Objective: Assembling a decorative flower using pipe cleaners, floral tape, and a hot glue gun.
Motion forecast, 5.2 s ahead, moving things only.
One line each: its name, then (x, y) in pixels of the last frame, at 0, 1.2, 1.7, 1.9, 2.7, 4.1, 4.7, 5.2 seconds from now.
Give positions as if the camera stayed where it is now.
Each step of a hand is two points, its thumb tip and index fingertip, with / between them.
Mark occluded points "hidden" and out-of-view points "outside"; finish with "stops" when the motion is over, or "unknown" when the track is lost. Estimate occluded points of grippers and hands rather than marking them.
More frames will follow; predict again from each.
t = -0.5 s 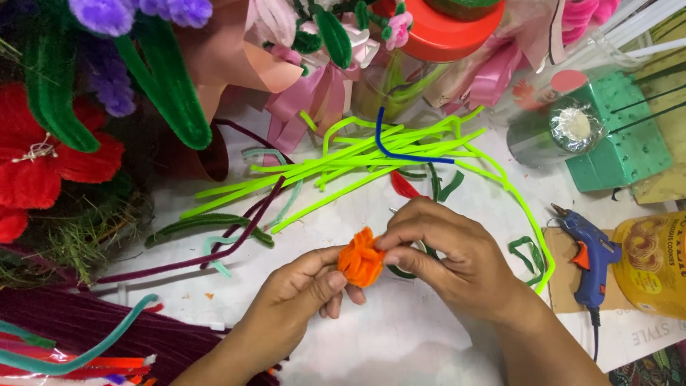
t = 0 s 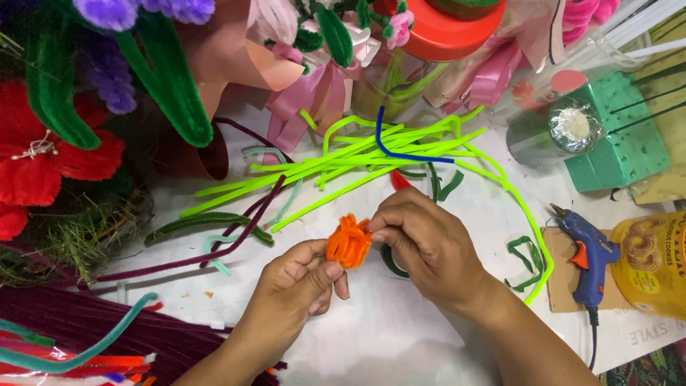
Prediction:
orange pipe cleaner flower: (348, 243) (363, 267) (370, 278) (364, 271) (358, 242) (364, 253) (369, 256) (370, 259)
left hand: (337, 265)/(348, 252) (350, 292)/(356, 253) (354, 301)/(362, 264) (348, 290)/(344, 248) (333, 272)/(331, 242) (335, 275)/(338, 261) (342, 283)/(344, 257) (342, 283)/(345, 259)
right hand: (379, 228)/(374, 228) (396, 286)/(381, 225) (393, 311)/(365, 250) (380, 304)/(366, 245) (374, 267)/(376, 237) (371, 253)/(361, 259) (383, 275)/(375, 250) (382, 275)/(370, 262)

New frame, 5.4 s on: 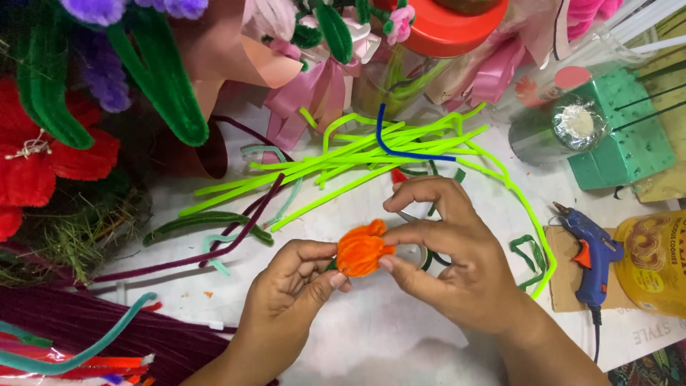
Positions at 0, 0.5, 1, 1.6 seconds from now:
right hand: (381, 262)/(378, 241) (382, 244)/(377, 225) (377, 236)/(382, 231) (378, 238)/(384, 242)

